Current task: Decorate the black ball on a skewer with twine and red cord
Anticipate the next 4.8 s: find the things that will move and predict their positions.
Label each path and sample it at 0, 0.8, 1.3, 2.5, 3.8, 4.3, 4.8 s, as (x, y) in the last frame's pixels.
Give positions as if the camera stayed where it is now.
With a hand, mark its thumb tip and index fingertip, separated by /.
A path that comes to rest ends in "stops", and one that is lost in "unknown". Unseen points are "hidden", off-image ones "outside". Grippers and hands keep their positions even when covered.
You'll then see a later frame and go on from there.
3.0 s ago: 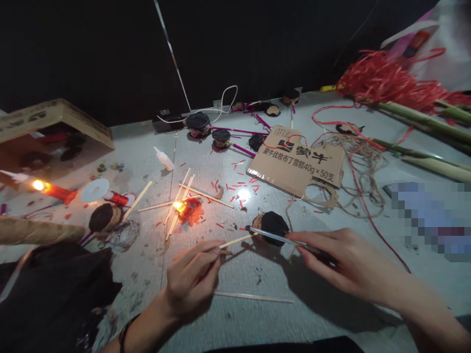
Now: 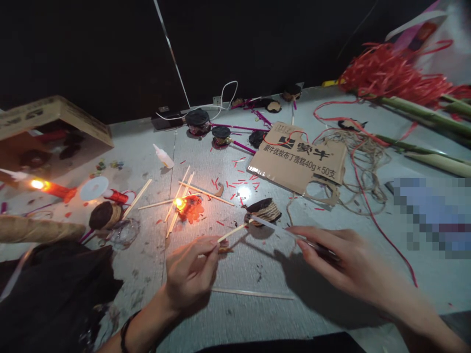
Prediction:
black twine-wrapped ball on a skewer: (261, 214) (257, 215) (257, 213) (252, 208) (251, 206) (261, 197) (262, 196)
glue stick with burnt tip: (280, 229) (281, 223) (277, 232) (274, 228) (292, 194) (309, 227) (309, 227)
left hand: (214, 248)/(222, 248) (216, 256)/(219, 256) (217, 255)/(219, 256) (216, 251)/(217, 252) (228, 247)/(231, 254) (226, 255)/(229, 261) (229, 260)/(233, 263)
right hand: (302, 245)/(287, 237) (304, 238)/(287, 229) (295, 244)/(281, 237) (287, 242)/(274, 233) (307, 212)/(301, 203) (343, 220)/(335, 214) (395, 331)/(388, 318)

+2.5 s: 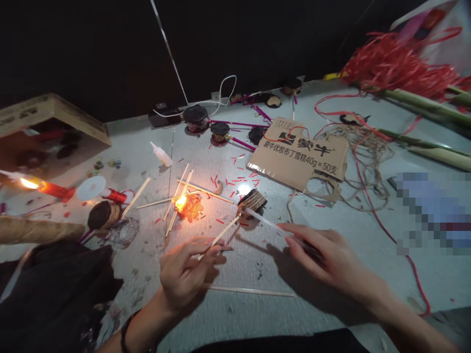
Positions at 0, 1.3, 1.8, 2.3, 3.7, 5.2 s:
black twine-wrapped ball on a skewer: (251, 206) (250, 204) (260, 195) (261, 194) (281, 209) (287, 214)
glue stick with burnt tip: (273, 226) (292, 191) (302, 220) stops
red cord: (372, 209) (372, 209) (372, 209) (372, 209) (372, 209) (377, 275)
left hand: (214, 251)/(216, 252) (227, 246)/(230, 253) (224, 255)/(228, 260) (227, 260)/(232, 262) (241, 277)/(243, 278) (244, 280)/(245, 283)
right hand: (287, 240)/(273, 231) (307, 209)/(301, 200) (344, 217)/(336, 211) (395, 326)/(387, 312) (361, 243)/(342, 219) outside

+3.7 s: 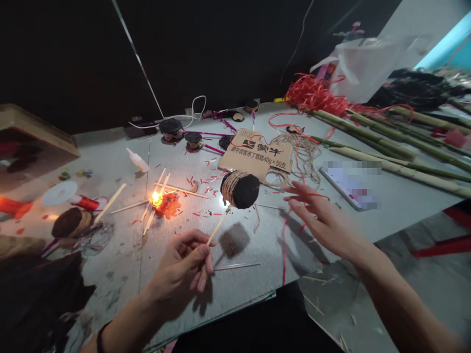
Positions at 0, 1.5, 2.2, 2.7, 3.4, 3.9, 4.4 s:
black twine-wrapped ball on a skewer: (239, 190) (244, 193) (219, 182) (225, 186) (221, 183) (218, 186) (210, 186)
red cord: (286, 221) (299, 220) (267, 190) (271, 213) (268, 218) (282, 210) (280, 208)
left hand: (211, 244)/(215, 249) (214, 247)/(216, 253) (204, 241)/(207, 248) (210, 237)/(211, 243) (210, 238)/(205, 241) (211, 241)/(217, 235) (209, 240)/(213, 236)
right hand: (292, 206)/(284, 195) (325, 344)/(298, 344) (299, 200)/(291, 186) (251, 270)/(237, 233) (267, 222)/(264, 229) (243, 242)/(233, 243) (236, 234)/(235, 236)

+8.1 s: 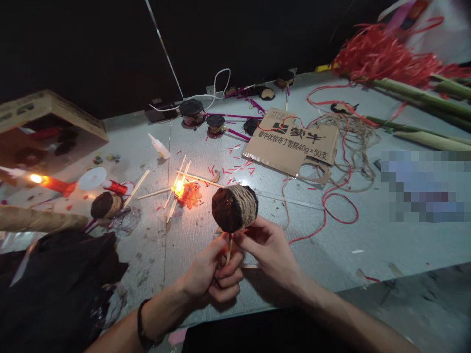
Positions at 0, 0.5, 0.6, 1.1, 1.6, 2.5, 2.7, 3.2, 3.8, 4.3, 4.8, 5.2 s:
black twine-wrapped ball on a skewer: (234, 209) (232, 207) (231, 207) (229, 205) (217, 191) (226, 191) (243, 203) (243, 206) (231, 208) (254, 222) (253, 219) (253, 218)
glue stick with burnt tip: (291, 201) (291, 201) (291, 201) (291, 201) (273, 196) (310, 127) (240, 138) (204, 180) stops
red cord: (325, 221) (325, 220) (324, 220) (323, 221) (293, 235) stops
left hand: (229, 233)/(220, 274) (226, 231)/(219, 272) (226, 231)/(219, 273) (223, 229)/(219, 270) (223, 225)/(229, 242) (224, 227)/(226, 240) (230, 243)/(234, 258) (231, 243)/(235, 255) (222, 245)/(227, 261) (233, 252)/(231, 262) stops
right hand: (231, 233)/(235, 236) (235, 236)/(235, 235) (236, 236)/(238, 236) (259, 231)/(257, 236) (275, 195)/(275, 199) (304, 172)/(296, 165) (244, 156)/(245, 152) (211, 183)/(209, 183) stops

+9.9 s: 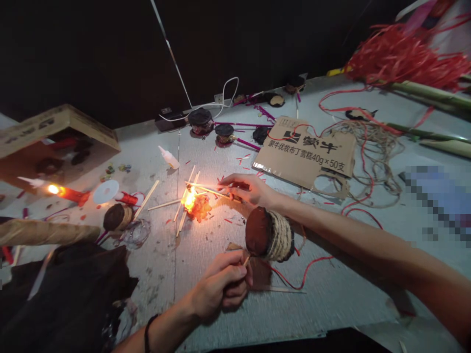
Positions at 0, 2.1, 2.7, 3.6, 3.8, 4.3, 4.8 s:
black twine-wrapped ball on a skewer: (269, 234) (282, 233) (283, 232) (281, 232) (279, 230) (280, 227) (279, 219)
glue stick with burnt tip: (214, 187) (269, 202) (272, 202) (268, 208) (268, 207) (270, 207) (278, 204)
right hand: (226, 190)/(218, 188) (287, 211)/(275, 210) (289, 211)/(276, 208) (289, 214)/(275, 212) (289, 217)/(276, 212) (291, 212)/(279, 212) (298, 210)/(289, 210)

